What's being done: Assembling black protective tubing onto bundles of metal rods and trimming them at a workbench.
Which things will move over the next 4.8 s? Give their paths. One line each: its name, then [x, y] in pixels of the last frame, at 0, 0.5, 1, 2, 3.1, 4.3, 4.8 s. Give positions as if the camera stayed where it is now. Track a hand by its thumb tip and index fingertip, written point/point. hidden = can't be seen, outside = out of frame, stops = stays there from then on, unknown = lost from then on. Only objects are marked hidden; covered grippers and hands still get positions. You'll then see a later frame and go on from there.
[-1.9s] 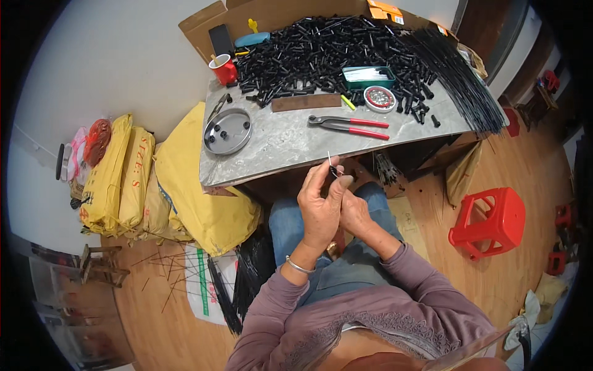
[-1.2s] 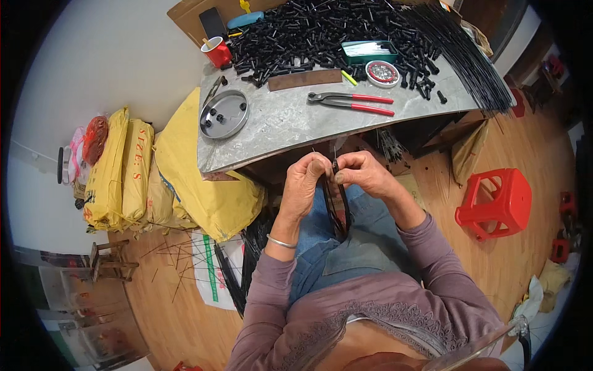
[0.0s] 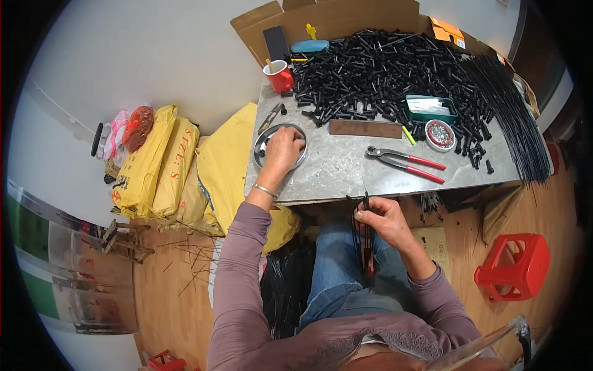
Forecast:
bundle of black metal rods: [362, 232] [367, 236] [374, 243] [381, 243] [378, 245] [379, 247] [379, 270]
small black plastic cap: [326, 169] [353, 197] [361, 202] [371, 199] [365, 202] [372, 204] [376, 244]
left hand: [299, 142]/[295, 136] [349, 191]/[358, 186] [351, 195]/[360, 191] [363, 191]/[368, 187] [360, 192]/[367, 192] [370, 212]/[370, 195] [378, 252]/[386, 240]
right hand: [358, 215]/[358, 216] [357, 215]/[358, 219] [364, 222]/[364, 224] [371, 220]/[371, 222] [366, 222]/[365, 223] [369, 217]/[371, 223] [371, 252]/[373, 247]

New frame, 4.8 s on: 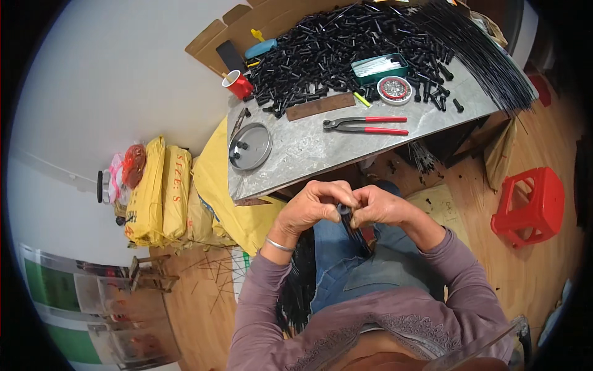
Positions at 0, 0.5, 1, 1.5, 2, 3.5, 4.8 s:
bundle of black metal rods: [356, 235] [350, 221] [347, 217] [346, 228] [343, 231] [339, 239] [338, 237]
small black plastic cap: [344, 210] [326, 174] [316, 182] [310, 195] stops
thin silver wire: hidden hidden [327, 179] [322, 190] [325, 192] [317, 200] [321, 198]
left hand: [343, 216]/[350, 202] [339, 173]/[329, 169] [331, 183]/[325, 176] [336, 198]/[329, 197] [339, 205]/[328, 204] [283, 195]/[318, 202] [290, 192]/[325, 197]
right hand: [346, 219]/[350, 215] [336, 188]/[344, 191] [339, 192]/[340, 190] [336, 207]/[342, 211] [334, 213]/[342, 218] [321, 195]/[324, 206] [369, 124]/[377, 118]

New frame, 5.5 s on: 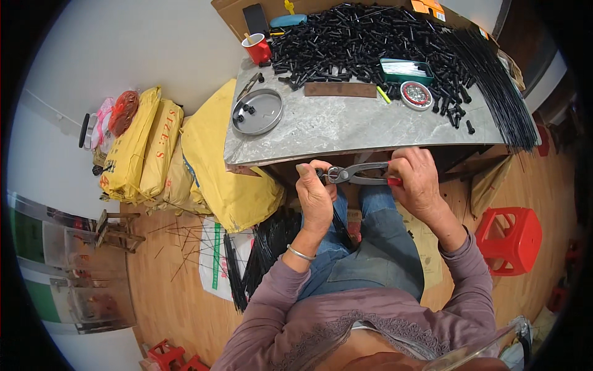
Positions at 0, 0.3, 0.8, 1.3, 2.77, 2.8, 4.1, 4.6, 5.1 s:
red-handled end-cutting pliers: [368, 173] [365, 213] [373, 211] [379, 214] [369, 219] [369, 219] [422, 84] [349, 155] [338, 162]
bundle of black metal rods: [338, 223] [340, 224] [334, 224] [335, 228] [339, 225] [340, 225] [338, 214] [327, 218] [322, 221]
small black plastic cap: [320, 173] [328, 175] [328, 180] [333, 186] [337, 187] [338, 186] [321, 181] [310, 182] [306, 184]
left hand: [299, 164]/[334, 174] [310, 164]/[337, 177] [309, 168]/[340, 185] [315, 171]/[343, 189] [323, 163]/[345, 198] [324, 162]/[346, 198] [302, 170]/[337, 175] [303, 183]/[324, 165] [296, 184]/[318, 166]
right hand: [396, 177]/[396, 167] [376, 233]/[378, 225] [388, 236]/[381, 232] [395, 242]/[394, 238] [370, 231]/[382, 248] [370, 231]/[382, 248] [410, 87]/[412, 97] [331, 164]/[332, 173] [318, 175]/[316, 178]

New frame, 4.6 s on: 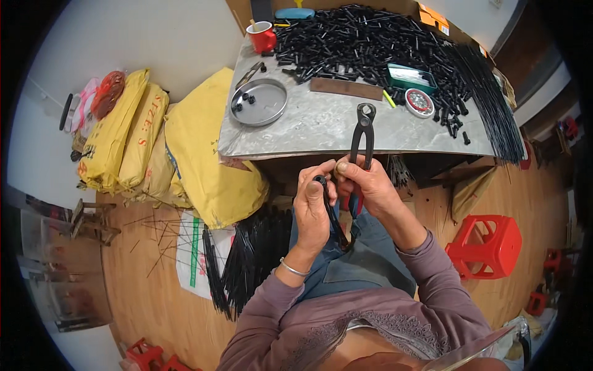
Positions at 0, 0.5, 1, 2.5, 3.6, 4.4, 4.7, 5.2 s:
red-handled end-cutting pliers: [361, 156] [348, 163] [351, 164] [374, 212] [359, 118] [341, 119] [373, 122] [373, 122]
bundle of black metal rods: [335, 220] [329, 222] [331, 223] [331, 229] [180, 216] hidden hidden hidden
left hand: [314, 182]/[332, 164] [306, 183]/[326, 165] [312, 182]/[328, 164] [308, 167]/[333, 196] [127, 172]/[143, 177] [276, 201]/[263, 196] [311, 147]/[305, 131] [315, 120]/[311, 104]
right hand: [342, 164]/[340, 173] [327, 174]/[323, 178] [331, 175]/[326, 179] [368, 227]/[368, 229] [364, 121]/[371, 110] [357, 123]/[360, 113] [428, 97]/[432, 90] [483, 100]/[495, 99]

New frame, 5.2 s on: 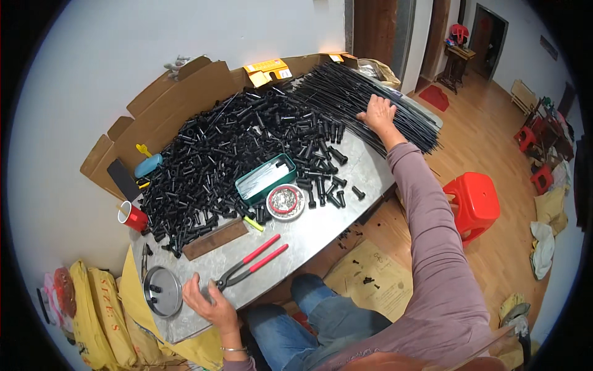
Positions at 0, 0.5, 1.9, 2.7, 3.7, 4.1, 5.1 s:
bundle of black metal rods: hidden [373, 100] [135, 241] [169, 232] [142, 230] [137, 257] [104, 314]
left hand: [208, 286]/[195, 278] [208, 285]/[197, 276] [127, 234]/[138, 221] [163, 213]/[166, 197] [144, 217]/[148, 197] [135, 243]/[142, 222] [116, 323]/[116, 306]
right hand: [363, 114]/[374, 102] [364, 94]/[369, 94] [211, 273]/[203, 271] [239, 255]/[238, 255] [351, 97]/[352, 94] [308, 133]/[305, 126] [235, 115]/[236, 112]

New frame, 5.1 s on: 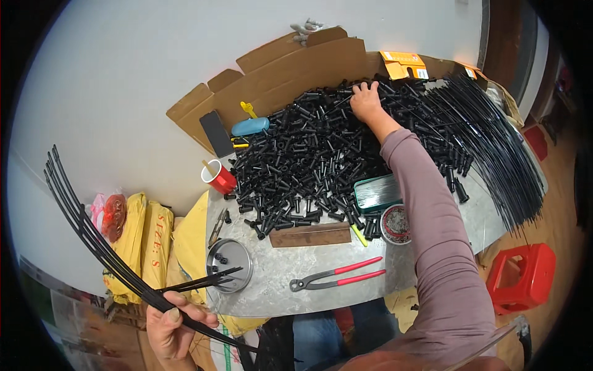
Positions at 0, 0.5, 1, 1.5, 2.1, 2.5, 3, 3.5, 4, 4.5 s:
red-handled end-cutting pliers: [335, 275] [335, 275] [335, 275] [335, 275] [335, 275] [368, 272] [390, 284] stops
bundle of black metal rods: [158, 299] [135, 351] outside outside [300, 286] [307, 280] [294, 287] [303, 296] [285, 303] [280, 301]
single thin black rod: [345, 100] [283, 142] [175, 358] hidden hidden hidden hidden hidden hidden hidden
left hand: [170, 312]/[175, 292] [145, 361]/[148, 343] outside outside [309, 295]/[319, 286] [319, 295]/[331, 286] [314, 297]/[284, 272] [299, 325]/[297, 270] [291, 303]/[304, 296] [285, 303]/[294, 295]
right hand: [357, 102]/[358, 99] [322, 159]/[319, 158] [189, 351]/[177, 342] outside/[189, 365] [334, 253]/[336, 241] [378, 263]/[378, 246] [285, 285]/[276, 281] [296, 312]/[288, 310] [379, 181]/[379, 178] [369, 176]/[371, 173]

